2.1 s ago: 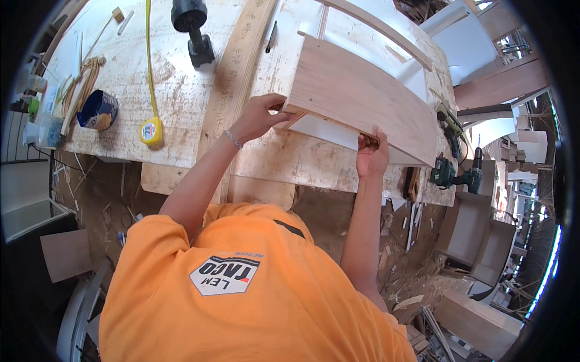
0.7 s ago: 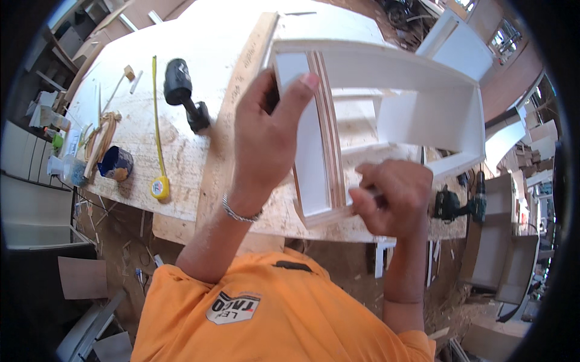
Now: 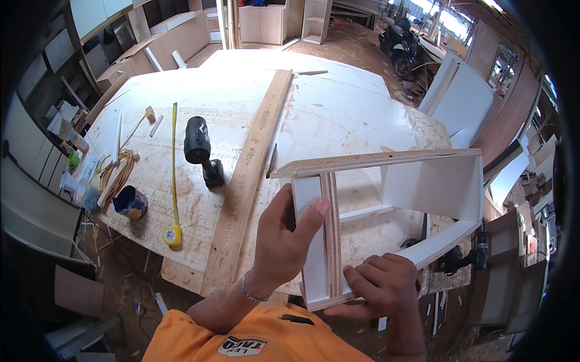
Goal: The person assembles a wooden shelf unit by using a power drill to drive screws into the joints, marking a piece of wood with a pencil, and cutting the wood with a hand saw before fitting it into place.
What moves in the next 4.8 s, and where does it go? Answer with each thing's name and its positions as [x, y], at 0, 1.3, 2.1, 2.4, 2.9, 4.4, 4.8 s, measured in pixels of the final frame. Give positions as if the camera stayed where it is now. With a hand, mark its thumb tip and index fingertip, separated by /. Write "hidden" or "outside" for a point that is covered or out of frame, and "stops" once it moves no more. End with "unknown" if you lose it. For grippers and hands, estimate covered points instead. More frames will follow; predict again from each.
white plywood shelf unit: [385, 208] [380, 200] [362, 187] [357, 204] stops
short white plywood strip: [313, 240] [313, 198] [318, 187] [280, 255] stops
left hand: [323, 200]/[321, 195] [331, 180]/[317, 181] [306, 165]/[303, 162] [271, 208]/[277, 208] [292, 236]/[294, 234] [132, 187]/[130, 187] [151, 233]/[149, 229]
right hand: [329, 305]/[354, 276] [330, 289]/[356, 260] [358, 264]/[378, 231] [397, 261]/[412, 227] [324, 269]/[336, 254] [415, 301]/[425, 297] [464, 264]/[464, 258]

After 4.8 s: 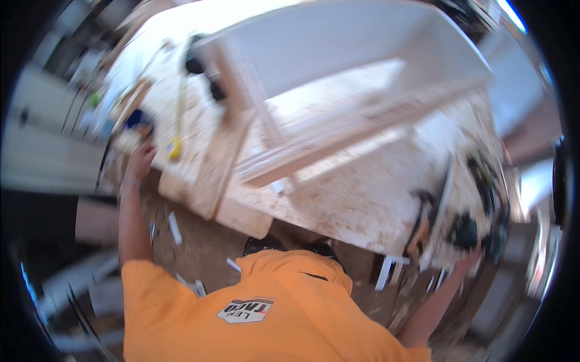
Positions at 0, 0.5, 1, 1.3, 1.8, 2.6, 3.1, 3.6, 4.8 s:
teal cordless drill: [483, 237] [491, 232] [353, 293] [330, 297] [351, 292] [369, 287] [365, 300] [370, 307] [345, 308]
small blue screw: hidden hidden hidden hidden hidden [281, 225] [292, 199] [279, 186] [295, 126]
left hand: [148, 148]/[148, 145] [123, 122]/[123, 120] [141, 119]/[142, 119] [141, 118]/[139, 118] [154, 134]/[159, 130] [273, 235]/[296, 225] [285, 214]/[315, 208] [273, 196]/[307, 194] [261, 168]/[250, 123]
right hand: [475, 244]/[477, 237] [490, 232]/[492, 231] [391, 294]/[394, 289] [365, 294]/[370, 287] [341, 296]/[355, 285] [344, 294]/[359, 270] [340, 298]/[357, 281] [347, 308]/[368, 291] [332, 299]/[350, 281]

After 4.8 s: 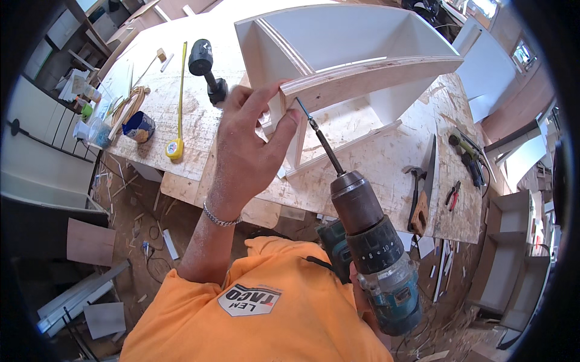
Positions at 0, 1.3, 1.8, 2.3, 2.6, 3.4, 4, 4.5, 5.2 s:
white plywood shelf unit: [340, 77] [342, 74] [339, 75] [330, 84] stops
teal cordless drill: [372, 258] [368, 257] [367, 253] [381, 263] [402, 258] [409, 253] [398, 268] [396, 275] [394, 268]
small blue screw: [302, 107] [304, 116] hidden hidden hidden hidden hidden [298, 135] [310, 115]
left hand: [291, 115]/[282, 81] [307, 109]/[313, 94] [313, 121]/[327, 105] [249, 116]/[251, 100] [244, 162]/[243, 156] [254, 203]/[249, 199] [280, 145]/[296, 145] [302, 134]/[316, 133] [319, 118]/[336, 115]
right hand: [354, 263]/[367, 243] [346, 272]/[357, 255] [346, 270]/[356, 254] [357, 266]/[369, 252] [376, 264]/[384, 250] [392, 258]/[393, 244] [379, 274]/[395, 254] [375, 283]/[400, 259] [364, 283]/[389, 253]

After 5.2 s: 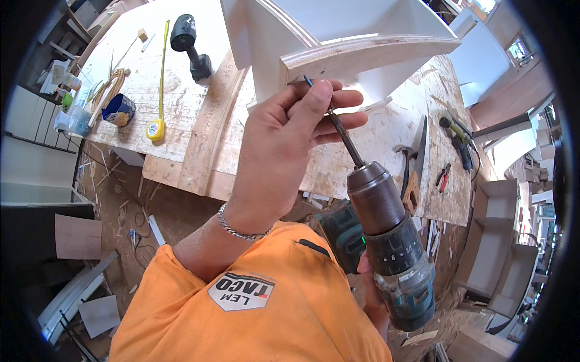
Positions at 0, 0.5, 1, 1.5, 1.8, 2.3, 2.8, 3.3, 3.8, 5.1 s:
white plywood shelf unit: [335, 47] [335, 47] [335, 47] [335, 47] [335, 47] [335, 47] [325, 27] [321, 26] [327, 29] [328, 36]
teal cordless drill: [391, 249] [395, 248] [389, 235] [365, 241] [353, 244] [362, 247] [367, 250] [363, 252] [360, 254] [355, 258]
small blue screw: [308, 81] [302, 75] [288, 70] [270, 69] [280, 82] [290, 82] [304, 91] [297, 94] [296, 93] [282, 94]
left hand: [320, 83]/[337, 83] [311, 77]/[332, 78] [294, 71]/[316, 70] [275, 69]/[303, 72] [263, 100]/[245, 67] [249, 91]/[231, 62] [304, 88]/[315, 44] [318, 47]/[312, 14] [310, 41]/[310, 21] [305, 43]/[306, 27]
right hand: [361, 265]/[385, 234] [357, 266]/[379, 236] [353, 274]/[372, 245] [327, 261]/[339, 240] [325, 260]/[336, 243] [329, 259]/[339, 245] [330, 254]/[339, 244] [329, 256]/[337, 247] [327, 259]/[335, 250] [328, 277]/[336, 275]

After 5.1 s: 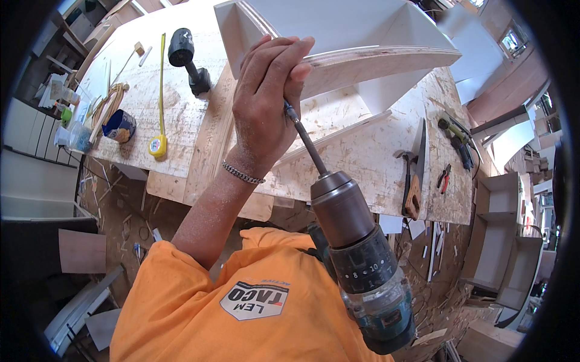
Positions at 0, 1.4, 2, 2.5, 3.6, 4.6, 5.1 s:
teal cordless drill: [362, 267] [363, 269] [359, 267] [359, 267] [354, 272] [361, 267] [366, 254]
small blue screw: [287, 107] [283, 97] [279, 97] [276, 96] [274, 92] [272, 87] [277, 89]
left hand: [313, 62]/[312, 45] [307, 59]/[310, 43] [302, 59]/[305, 43] [297, 57]/[301, 42] [297, 56]/[300, 40] [281, 107]/[265, 89] [280, 100]/[265, 98]
right hand: [336, 286]/[344, 285] [326, 281]/[342, 268] [324, 281]/[340, 261] [320, 285]/[340, 263] [323, 280]/[336, 259] [331, 262]/[338, 246] [341, 262]/[351, 246]

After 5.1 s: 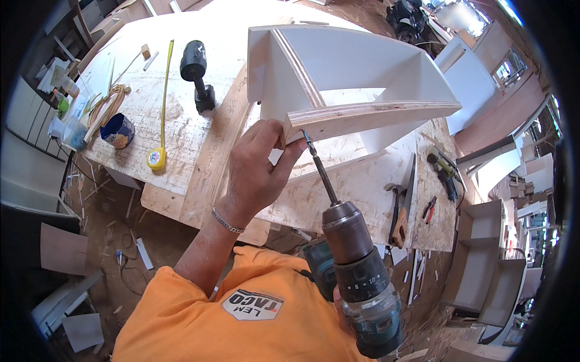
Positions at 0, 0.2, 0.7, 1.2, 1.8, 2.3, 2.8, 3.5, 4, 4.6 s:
white plywood shelf unit: [344, 98] [347, 98] [354, 114] stops
short white plywood strip: hidden hidden [253, 171] [251, 168] [285, 141] [299, 117] [310, 118] [327, 124] [308, 124] [307, 126]
teal cordless drill: [360, 281] [369, 274] [397, 281] [406, 271] [398, 210] stops
small blue screw: [305, 136] [312, 142] hidden hidden [362, 190] stops
left hand: [302, 143]/[288, 139] [310, 148]/[298, 144] [271, 177]/[267, 170] [265, 179]/[249, 180] [291, 134]/[288, 132] [296, 91]/[266, 89] [299, 96]/[300, 87] [289, 108]/[338, 84] [323, 140]/[364, 144] [324, 141]/[376, 148]
right hand: [338, 287]/[345, 273] [349, 290]/[357, 274] [394, 292]/[396, 274] [399, 265]/[405, 253] [389, 206]/[394, 202] [387, 206]/[392, 202] [386, 207]/[391, 203] [386, 209]/[392, 204] [388, 210]/[392, 205] [389, 212]/[387, 211]

